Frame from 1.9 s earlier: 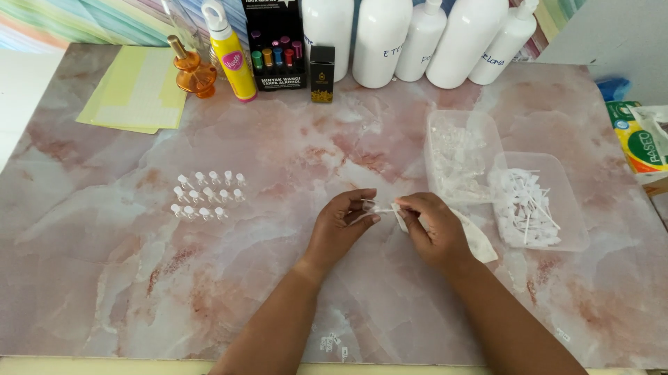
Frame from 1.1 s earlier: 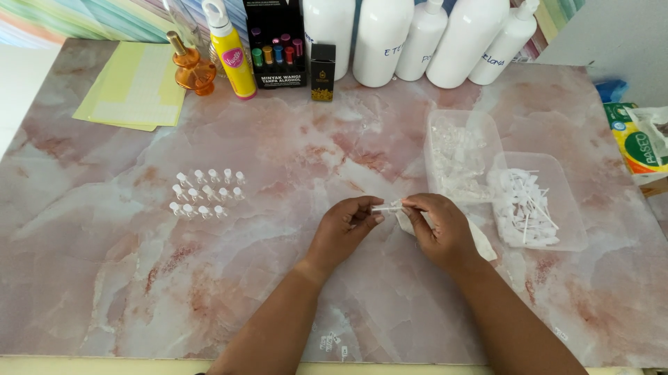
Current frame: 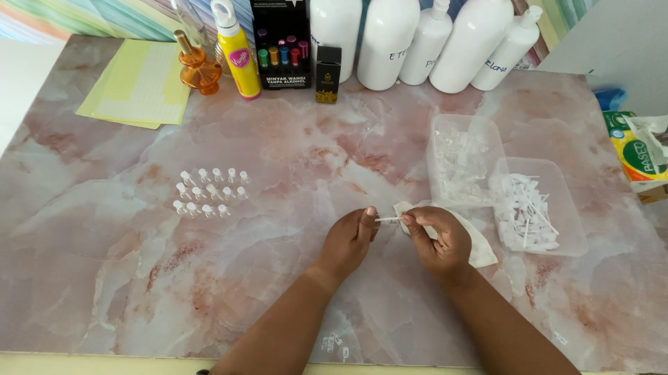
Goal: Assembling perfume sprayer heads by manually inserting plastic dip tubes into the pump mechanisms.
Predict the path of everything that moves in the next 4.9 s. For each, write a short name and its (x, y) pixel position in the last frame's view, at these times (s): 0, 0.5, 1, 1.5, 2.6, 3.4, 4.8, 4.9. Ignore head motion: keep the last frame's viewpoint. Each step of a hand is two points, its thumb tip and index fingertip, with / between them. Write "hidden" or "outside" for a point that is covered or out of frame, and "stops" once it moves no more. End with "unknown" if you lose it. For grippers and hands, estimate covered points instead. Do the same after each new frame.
thin white stick: (394, 219) (402, 210) (401, 216) (404, 216) stops
left hand: (370, 205)/(373, 239) (385, 217)/(380, 203) (389, 221)/(385, 206) (392, 229)/(389, 211) (387, 227)/(389, 207) (387, 220)/(390, 201) stops
right hand: (404, 218)/(416, 212) (414, 214)/(416, 207) (410, 219)/(424, 198) (417, 218)/(414, 211) (409, 219)/(409, 210) (409, 213)/(415, 212) (407, 215)/(415, 218) (410, 216)/(417, 221)

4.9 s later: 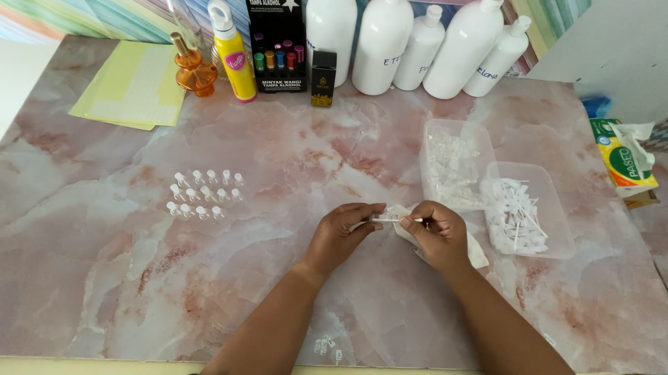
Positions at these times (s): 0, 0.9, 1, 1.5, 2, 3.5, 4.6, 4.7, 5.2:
left hand: (378, 223)/(381, 204) (381, 230)/(385, 207) (382, 231)/(384, 207) (376, 224)/(383, 208) (377, 222)/(381, 202) (382, 226)/(384, 204) (370, 208)/(372, 226) (367, 206)/(369, 227) (370, 211)/(381, 212)
right hand: (403, 218)/(409, 223) (404, 212)/(410, 216) (405, 211)/(412, 214) (403, 220)/(409, 226) (403, 214)/(415, 214) (405, 210)/(405, 217) (393, 215)/(391, 221) (393, 216)/(390, 225) (396, 206)/(392, 215)

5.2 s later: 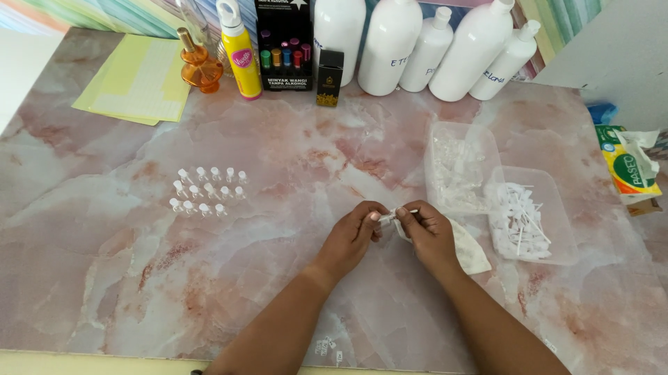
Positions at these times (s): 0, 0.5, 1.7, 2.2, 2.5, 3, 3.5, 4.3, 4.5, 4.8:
left hand: (374, 211)/(385, 213) (383, 219)/(381, 225) (362, 202)/(363, 238) (366, 204)/(370, 234) (386, 223)/(379, 211) (385, 221)/(385, 207) (390, 228)/(389, 211) stops
right hand: (401, 207)/(396, 216) (407, 206)/(402, 216) (407, 211)/(404, 222) (400, 213)/(398, 223) (409, 207)/(405, 216) (416, 201)/(410, 212) (403, 208)/(402, 214) (412, 212)/(408, 216) (419, 203)/(411, 217) (415, 204)/(410, 215)

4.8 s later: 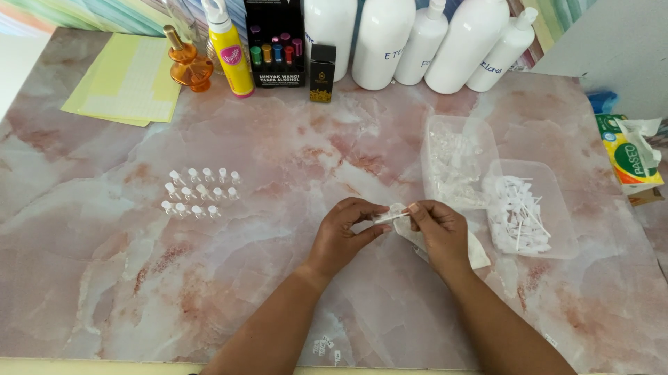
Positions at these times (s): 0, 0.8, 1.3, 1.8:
left hand: (386, 227)/(385, 206) (388, 225)/(386, 206) (384, 224)/(392, 205) (378, 223)/(383, 236)

